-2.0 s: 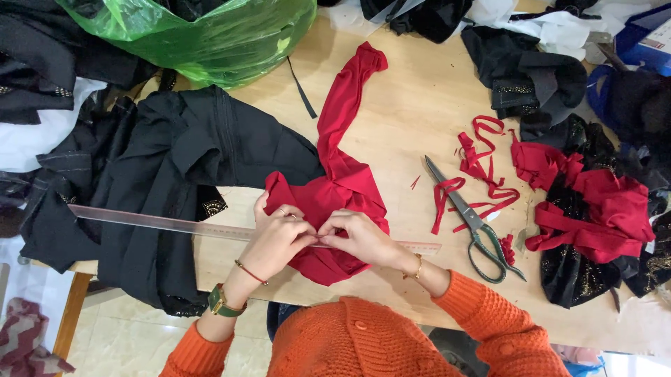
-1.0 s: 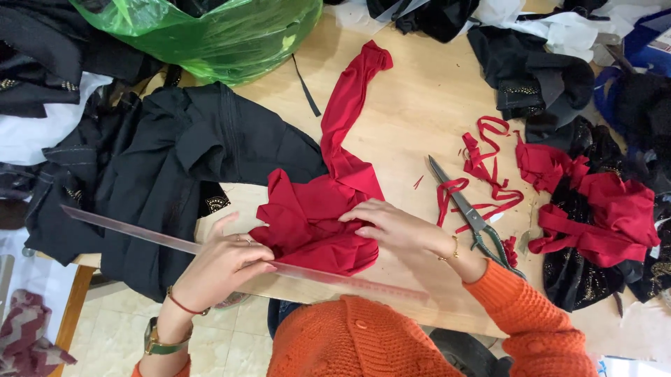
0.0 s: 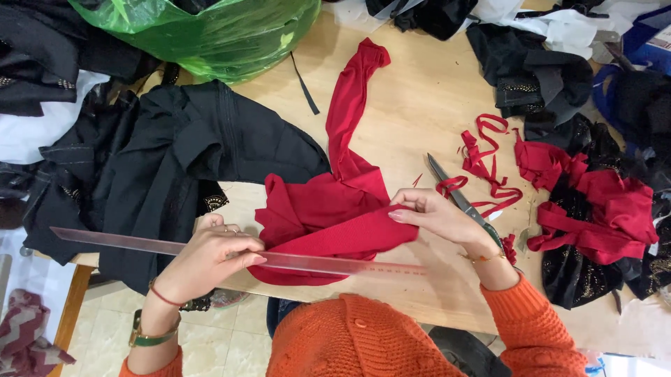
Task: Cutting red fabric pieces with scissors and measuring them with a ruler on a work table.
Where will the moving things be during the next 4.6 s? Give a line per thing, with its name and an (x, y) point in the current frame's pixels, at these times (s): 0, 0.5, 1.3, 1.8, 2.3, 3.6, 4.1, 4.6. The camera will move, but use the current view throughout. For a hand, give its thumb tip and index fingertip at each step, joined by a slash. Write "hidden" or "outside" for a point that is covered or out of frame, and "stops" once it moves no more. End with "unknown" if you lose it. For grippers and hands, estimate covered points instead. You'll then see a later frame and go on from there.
long clear plastic ruler: (238, 256) (219, 251) (204, 250) (192, 257) (200, 247) stops
left hand: (263, 258)/(258, 262) (257, 252)/(255, 258) (255, 253)/(251, 256) (251, 251)/(247, 255) (256, 237)/(255, 238) (259, 233)/(260, 233) stops
right hand: (390, 215)/(391, 220) (388, 229)/(388, 213) (377, 211)/(372, 198) (345, 224)/(341, 219) (351, 212)/(347, 215) (349, 204)/(344, 208) stops

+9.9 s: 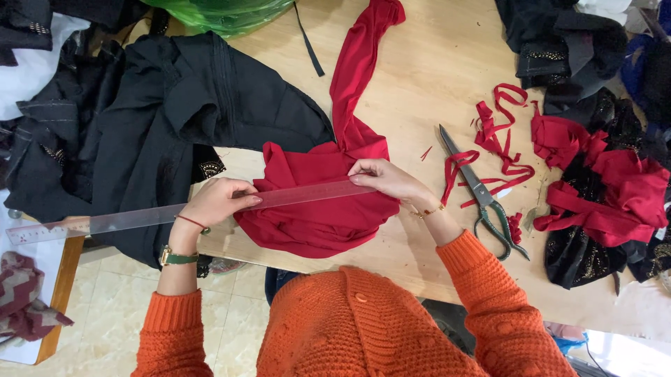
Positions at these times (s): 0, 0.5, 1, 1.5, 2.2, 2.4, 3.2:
long clear plastic ruler: (193, 212) (188, 213) (187, 212) (188, 212) (189, 211) (189, 211) (238, 173)
red long-sleeved garment: (331, 173) (330, 173) (329, 174) (329, 174) (328, 173) (329, 172) (347, 175)
left hand: (259, 202)/(261, 200) (259, 201)/(261, 201) (258, 202)/(259, 201) (259, 201)/(261, 201) (260, 202)/(261, 201) (260, 201)/(262, 201) (310, 206)/(295, 183)
right hand: (351, 181)/(345, 181) (351, 181)/(346, 180) (352, 182)/(346, 180) (352, 182)/(347, 180) (353, 182)/(347, 180) (352, 181)/(348, 180) (389, 226)/(404, 212)

